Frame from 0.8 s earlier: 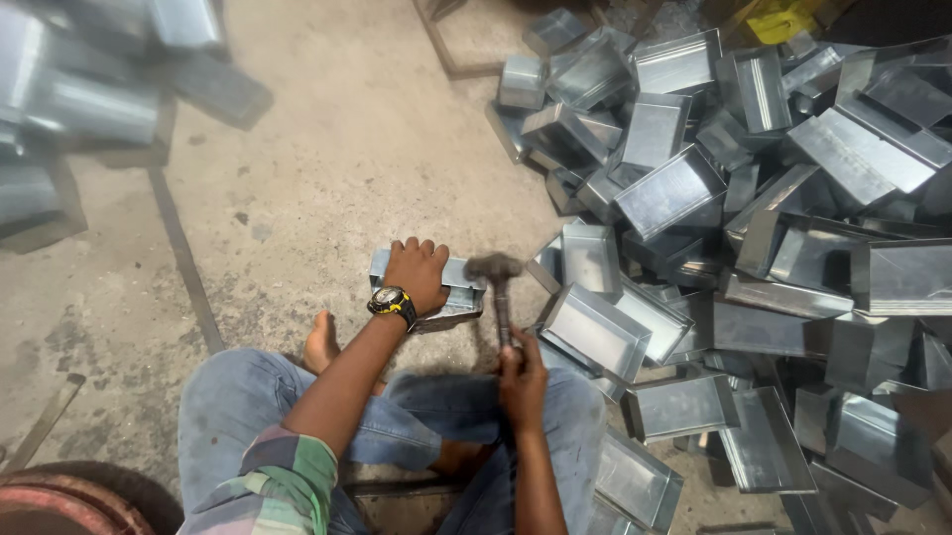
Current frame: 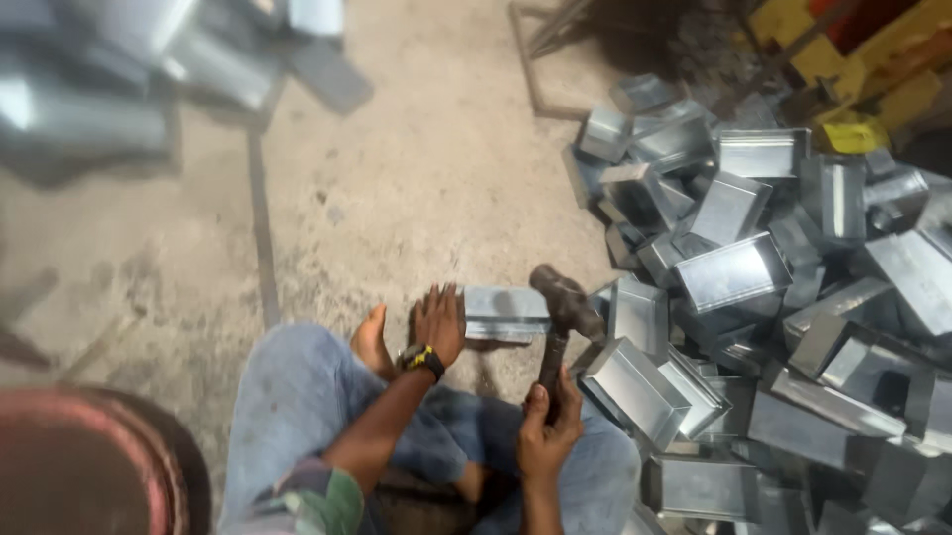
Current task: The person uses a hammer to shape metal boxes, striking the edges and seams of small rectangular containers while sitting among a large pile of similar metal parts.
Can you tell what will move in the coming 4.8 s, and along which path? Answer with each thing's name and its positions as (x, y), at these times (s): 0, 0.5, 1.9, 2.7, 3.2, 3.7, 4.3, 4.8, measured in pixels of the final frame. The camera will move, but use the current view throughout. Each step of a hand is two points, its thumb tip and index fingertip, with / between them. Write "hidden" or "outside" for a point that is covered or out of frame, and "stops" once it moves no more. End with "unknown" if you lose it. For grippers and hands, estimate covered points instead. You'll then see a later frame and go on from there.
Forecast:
dark metal hammer: (559, 336) (519, 321) (765, 411) (547, 334) (555, 334) (590, 378) (487, 319) (560, 318)
rectangular sheet-metal box: (492, 315) (508, 310) (475, 308) (476, 309) (480, 312) (489, 321) (516, 321) (510, 317)
left hand: (459, 314)/(452, 283) (463, 319)/(453, 284) (489, 314)/(484, 292) (483, 298)/(486, 288) (490, 304)/(494, 283) (439, 314)/(432, 282) (464, 314)/(466, 298) (462, 310)/(465, 301)
right hand: (538, 388)/(557, 368) (515, 376)/(530, 352) (683, 453)/(741, 440) (542, 383)/(562, 359) (541, 383)/(558, 357) (562, 420)/(589, 392) (499, 350)/(518, 331) (526, 355)/(560, 320)

